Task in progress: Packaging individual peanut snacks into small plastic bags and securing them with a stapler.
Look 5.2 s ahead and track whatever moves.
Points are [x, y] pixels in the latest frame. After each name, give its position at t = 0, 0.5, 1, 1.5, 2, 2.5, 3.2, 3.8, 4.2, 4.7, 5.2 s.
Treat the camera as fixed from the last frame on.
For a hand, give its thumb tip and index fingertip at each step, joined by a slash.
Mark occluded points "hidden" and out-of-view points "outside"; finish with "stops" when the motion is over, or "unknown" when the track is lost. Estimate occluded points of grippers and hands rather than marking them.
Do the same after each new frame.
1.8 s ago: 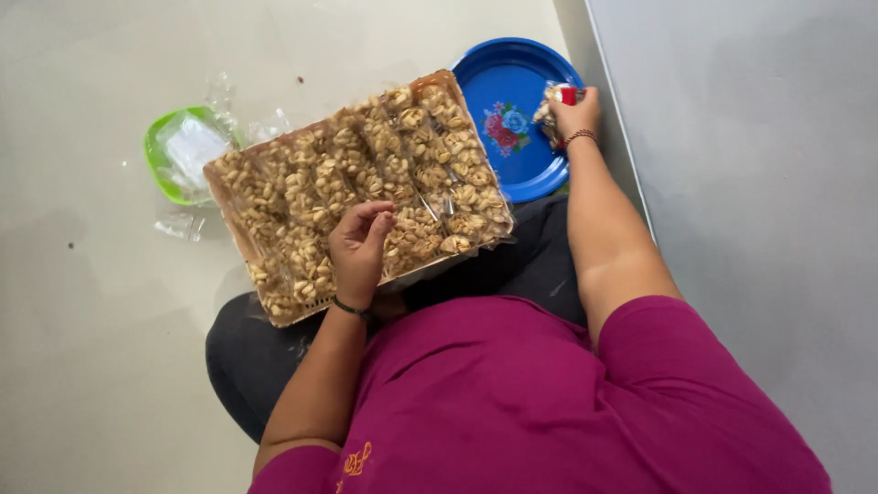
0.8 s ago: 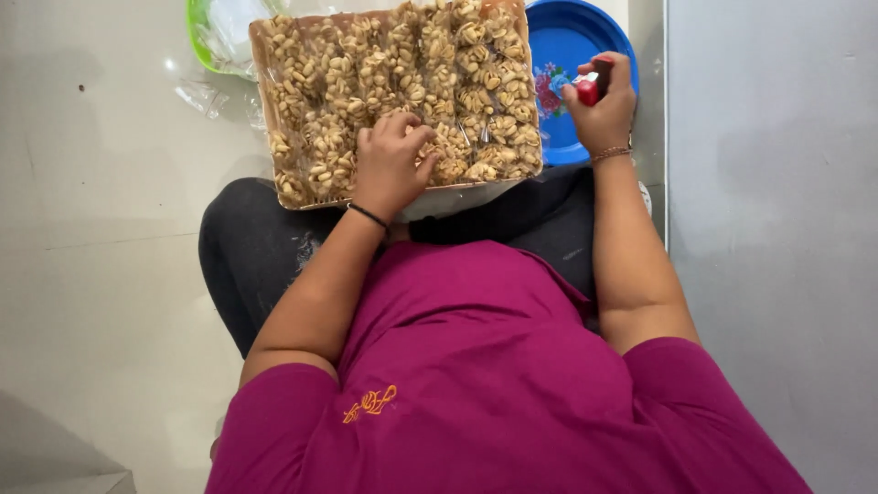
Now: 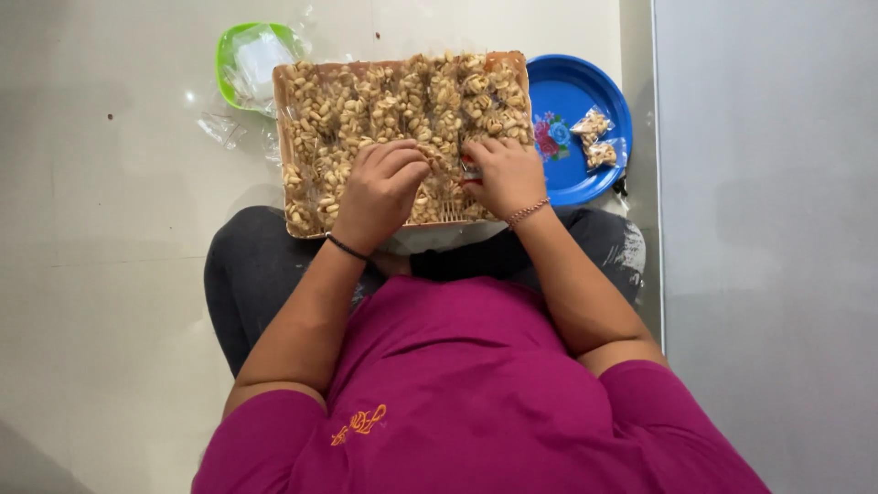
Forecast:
red stapler: [469, 172] [491, 172] stops
small clear bag of peanuts: [432, 178] [455, 166] [465, 170] [469, 173] [468, 175] [466, 181] [466, 187] [472, 194] [474, 198] [474, 202] [462, 195]
left hand: [425, 168]/[428, 172] [449, 168]/[452, 168] [479, 168]/[471, 157] [467, 160]/[469, 150] [464, 156]/[468, 154] [461, 154]/[463, 150] [462, 159]/[461, 155] [467, 167]/[466, 155] [463, 174]/[465, 166] [455, 177]/[459, 171] [464, 169]/[453, 174]
right hand: [469, 190]/[470, 149] [475, 158]/[468, 152] [484, 155]/[479, 152] [484, 158]/[481, 156] [482, 162]/[479, 157] [483, 160]/[482, 155] [481, 165]/[482, 158] [487, 168]/[485, 160] [490, 168]/[488, 167] [494, 170]/[486, 176] [529, 160]/[514, 134]

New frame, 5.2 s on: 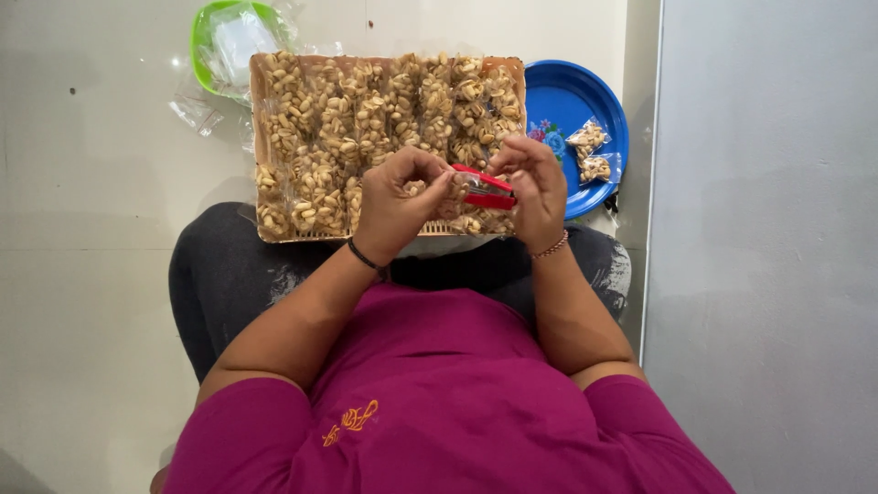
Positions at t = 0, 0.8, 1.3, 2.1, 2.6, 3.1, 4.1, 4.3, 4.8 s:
red stapler: [486, 188] [486, 188] [486, 188] [443, 182] [441, 184] [501, 190] [440, 197] stops
small clear bag of peanuts: [447, 200] [460, 197] [427, 182] [393, 190] [390, 189] [397, 193] [420, 205] [422, 204] [427, 206]
left hand: [450, 175]/[439, 179] [467, 184]/[466, 174] [440, 171]/[441, 165] [402, 167]/[400, 163] [401, 170]/[400, 164] [406, 173]/[405, 170] [431, 201]/[432, 190] [428, 197]/[431, 187] [427, 193]/[428, 190]
right hand: [517, 169]/[503, 141] [474, 178]/[473, 181] [486, 161]/[489, 167] [461, 200]/[467, 163] [469, 186]/[471, 167] [547, 162]/[511, 139] [434, 208]/[443, 161] [437, 208]/[445, 163] [438, 212]/[449, 164]

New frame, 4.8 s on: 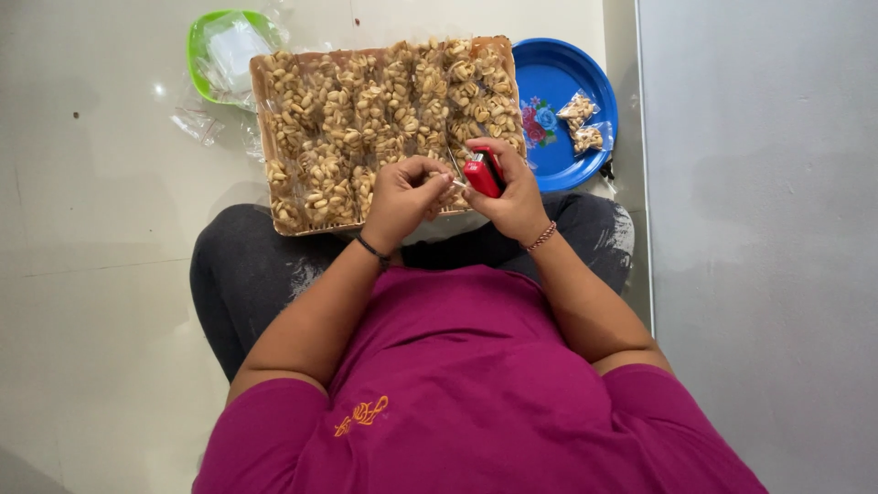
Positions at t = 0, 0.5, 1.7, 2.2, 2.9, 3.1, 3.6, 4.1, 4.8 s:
red stapler: [484, 174] [509, 178] [492, 185] [492, 187] [490, 190] [491, 193] [481, 192] [495, 185] [504, 163]
small clear bag of peanuts: [449, 191] [441, 171] [454, 178] [453, 181] [456, 183] [459, 183] [456, 182] [457, 180] [466, 184]
left hand: [447, 178]/[448, 175] [441, 163]/[444, 156] [461, 173]/[465, 167] [462, 178]/[463, 172] [461, 182]/[464, 179] [466, 189]/[467, 184] [460, 190]/[464, 182] [452, 170]/[456, 166] [460, 176]/[465, 169]
right hand: [461, 195]/[468, 146] [497, 214]/[498, 169] [489, 219]/[483, 170] [488, 217]/[485, 176] [489, 216]/[483, 181] [488, 216]/[488, 184] [474, 206]/[482, 180] [482, 222]/[495, 162] [480, 183]/[488, 159]

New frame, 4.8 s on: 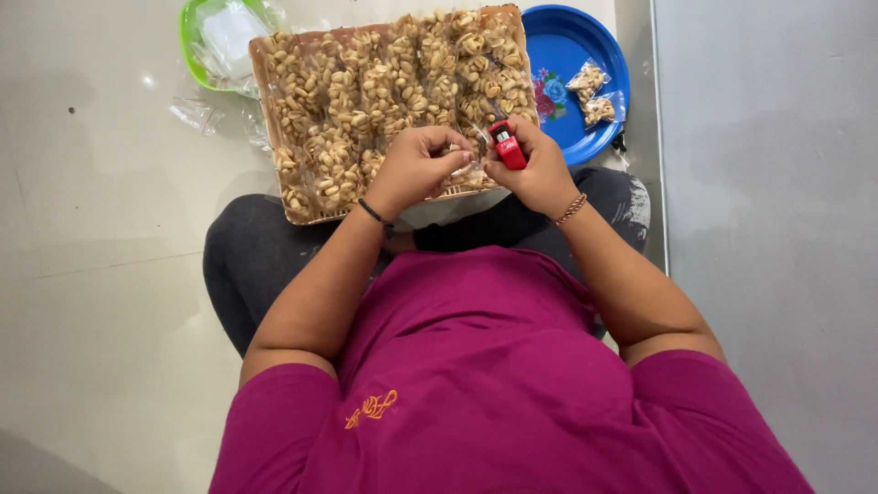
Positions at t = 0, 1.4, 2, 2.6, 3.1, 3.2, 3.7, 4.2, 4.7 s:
red stapler: [508, 145] [512, 138] [497, 137] [498, 138] [530, 159] [523, 169] [509, 174] stops
left hand: [463, 160]/[468, 152] [467, 161]/[471, 158] [469, 153]/[472, 152] [470, 152]/[473, 150] [473, 155]/[478, 153] [478, 159]/[482, 155] [484, 170]/[483, 168] [483, 168]/[485, 168] [482, 179]/[488, 164]
right hand: [484, 167]/[492, 141] [485, 157]/[496, 132] [481, 154]/[487, 126] [478, 157]/[485, 127] [512, 197]/[520, 149] [511, 205]/[519, 156] [497, 211]/[511, 169] [496, 205]/[509, 170] [491, 206]/[511, 176]

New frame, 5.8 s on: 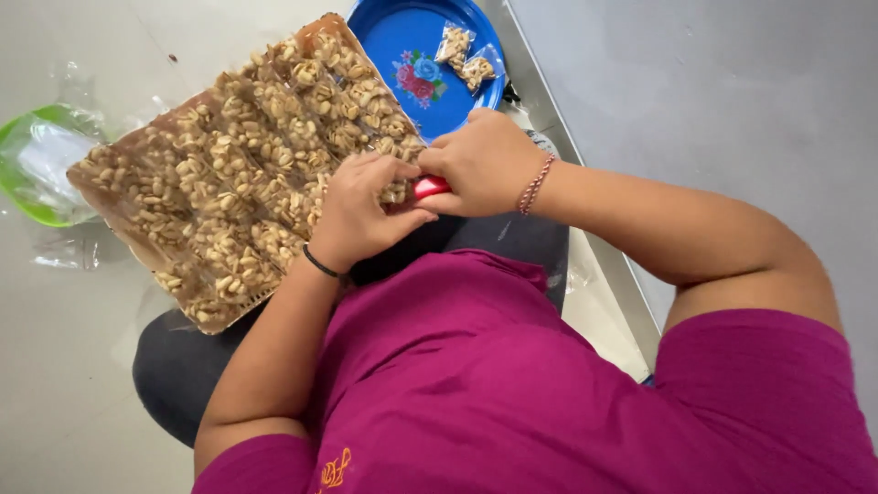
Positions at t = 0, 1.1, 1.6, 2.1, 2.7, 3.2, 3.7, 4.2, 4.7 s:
red stapler: [431, 185] [439, 174] [443, 167] [451, 181] [354, 172] [343, 173] [339, 170] hidden hidden
small clear bag of peanuts: [397, 191] [399, 184] [392, 193] [412, 184] [312, 160] [305, 164] [307, 162] [326, 155] [328, 158]
left hand: [436, 218]/[417, 175] [418, 200]/[397, 167] [384, 174]/[385, 172] [424, 176]/[427, 172] [285, 147]/[287, 142] [281, 145]/[278, 147] [280, 153]/[284, 152] [334, 181]/[324, 161] [338, 189]/[327, 157]
right hand: [426, 200]/[434, 171] [434, 213]/[431, 150] [437, 203]/[435, 148] [440, 214]/[449, 167] [352, 189]/[349, 135] [345, 197]/[340, 139] [361, 161]/[327, 134] [347, 179]/[344, 164] [356, 180]/[364, 169]

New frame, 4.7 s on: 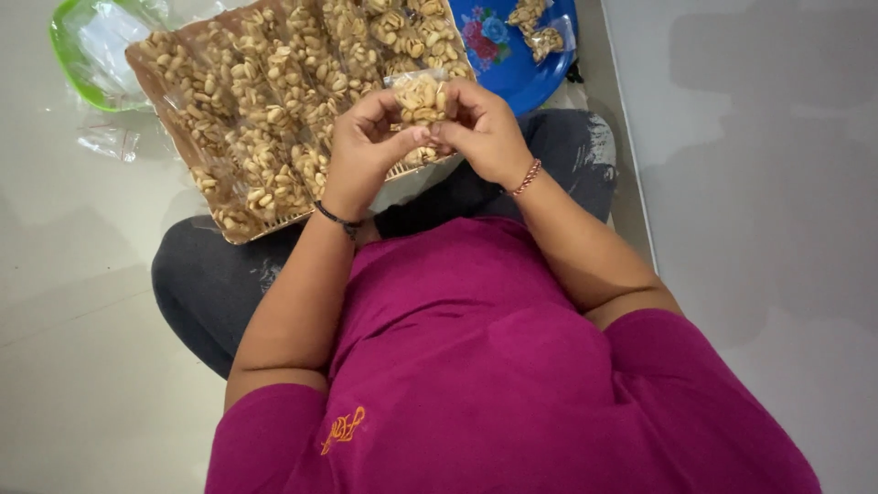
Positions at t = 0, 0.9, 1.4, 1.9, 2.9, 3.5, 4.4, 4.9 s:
small clear bag of peanuts: [418, 100] [407, 98] [418, 106] [416, 107] [425, 111] [431, 122] stops
left hand: [422, 136]/[418, 99] [398, 118]/[402, 93] [420, 127]/[402, 79] [417, 131]/[408, 89] [405, 128]/[401, 84] [425, 134]/[420, 110] [420, 134]/[416, 109] [426, 132]/[415, 121]
right hand: [438, 131]/[451, 121] [440, 124]/[442, 87] [440, 132]/[446, 112] [446, 134]/[441, 84] [436, 144]/[443, 69] [445, 137]/[444, 121] [443, 147]/[440, 109] [436, 143]/[440, 125]

